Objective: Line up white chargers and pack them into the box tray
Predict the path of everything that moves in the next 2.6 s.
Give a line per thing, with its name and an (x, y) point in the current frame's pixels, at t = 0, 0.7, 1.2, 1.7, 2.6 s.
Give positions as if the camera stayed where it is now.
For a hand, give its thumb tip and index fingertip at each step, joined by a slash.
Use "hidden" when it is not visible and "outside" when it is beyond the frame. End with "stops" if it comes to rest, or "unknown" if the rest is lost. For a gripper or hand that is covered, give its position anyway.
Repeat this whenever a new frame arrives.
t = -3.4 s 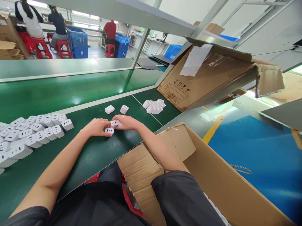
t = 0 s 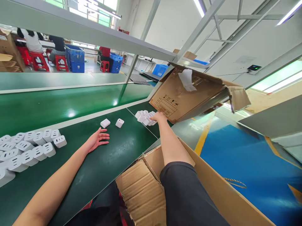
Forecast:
white charger: (105, 123) (107, 124) (104, 131) (105, 133) (145, 119)
white charger: (120, 123) (117, 127) (112, 127) (110, 132) (158, 124)
left hand: (101, 128)/(107, 131) (112, 126)/(109, 119) (106, 136)/(105, 124) (110, 140)/(107, 123) (103, 129)/(100, 119)

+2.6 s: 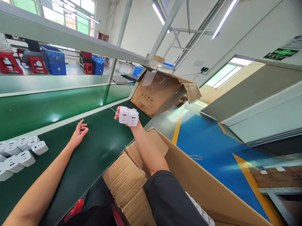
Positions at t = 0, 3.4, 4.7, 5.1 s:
white charger: hidden hidden (17, 183) (12, 191)
left hand: (87, 129)/(84, 120) (91, 195)/(96, 172) outside outside

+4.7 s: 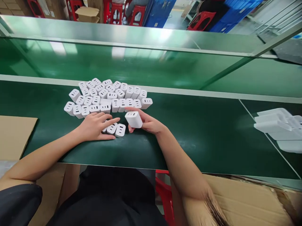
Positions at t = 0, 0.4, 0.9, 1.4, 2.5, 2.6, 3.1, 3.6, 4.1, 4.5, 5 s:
short row of white chargers: (112, 129) (111, 127) (111, 128) (117, 129) (117, 131) (116, 131) (117, 131) (115, 132) (115, 133) stops
white charger: (134, 119) (132, 122) (129, 131) (135, 132) (136, 132) (136, 132) (135, 132) (133, 136) (132, 139) stops
left hand: (115, 137)/(118, 120) (112, 137)/(116, 119) (112, 138)/(117, 120) (107, 138)/(115, 108) (114, 140)/(122, 127) (114, 139)/(122, 128) (114, 139)/(121, 129) (115, 137)/(121, 128) (112, 142)/(121, 120) (109, 143)/(118, 118) (107, 141)/(116, 117)
right hand: (133, 126)/(124, 109) (137, 135)/(128, 116) (125, 142)/(119, 120) (125, 143)/(118, 118) (134, 141)/(126, 125) (134, 140)/(127, 125) (136, 140)/(129, 129) (131, 144)/(126, 128) (120, 145)/(116, 123) (119, 143)/(114, 123) (120, 142)/(116, 123)

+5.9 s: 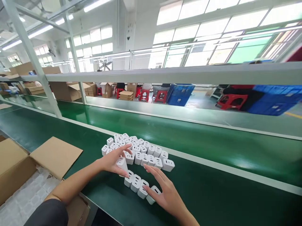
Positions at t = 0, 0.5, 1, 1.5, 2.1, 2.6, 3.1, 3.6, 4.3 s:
short row of white chargers: (136, 183) (136, 183) (136, 183) (136, 183) (136, 183) (143, 187) (144, 187) (129, 172) (63, 193)
white charger: (153, 194) (155, 193) (155, 193) (155, 193) (155, 193) (153, 193) (153, 191) (138, 161) (56, 172)
white charger: (122, 164) (150, 177) outside outside outside stops
left hand: (128, 180)/(132, 145) (157, 185)/(158, 154) (141, 170)/(148, 158) (142, 172)/(148, 163) (140, 173)/(145, 164) (145, 202)/(148, 180) (150, 201)/(148, 182) (130, 156)/(136, 162) (47, 181)/(61, 176)
right hand: (145, 185)/(144, 165) (154, 185)/(153, 169) (300, 175)/outside outside outside (152, 204)/(149, 185) (151, 202)/(151, 172) (148, 193)/(152, 167) (60, 189)/(48, 170)

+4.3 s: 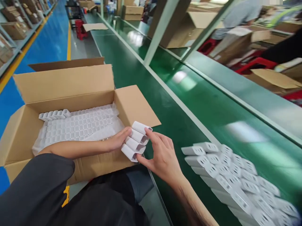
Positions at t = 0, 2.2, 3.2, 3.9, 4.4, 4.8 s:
white charger: hidden hidden hidden hidden (246, 190) (246, 205)
white charger: hidden hidden hidden hidden (253, 187) (259, 191)
left hand: (130, 128)/(137, 130) (160, 146)/(173, 140) (235, 198)/(258, 196) (245, 222)/outside (226, 180)/(237, 178) (224, 200)/(237, 199)
right hand: (141, 147)/(147, 127) outside outside/(267, 221) outside outside/(240, 219) outside/(242, 218)

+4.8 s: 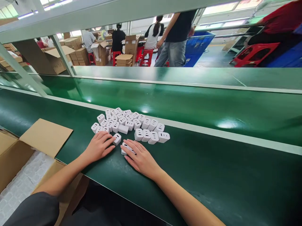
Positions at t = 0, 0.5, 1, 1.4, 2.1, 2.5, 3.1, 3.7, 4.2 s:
white charger: (106, 131) (108, 135) (109, 140) (112, 146) stops
white charger: (100, 130) (100, 130) (100, 130) (100, 130) (101, 144) (104, 145) stops
white charger: (95, 127) (95, 127) (95, 127) (95, 127) (95, 127) (95, 127) (97, 129) (97, 139) (97, 141)
left hand: (113, 146)/(116, 139) (105, 142)/(109, 135) (111, 146)/(108, 136) (111, 147)/(109, 138) (96, 143)/(104, 143) (105, 148)/(110, 143) (98, 132)/(101, 125) (96, 142)/(97, 133) (98, 145)/(99, 133)

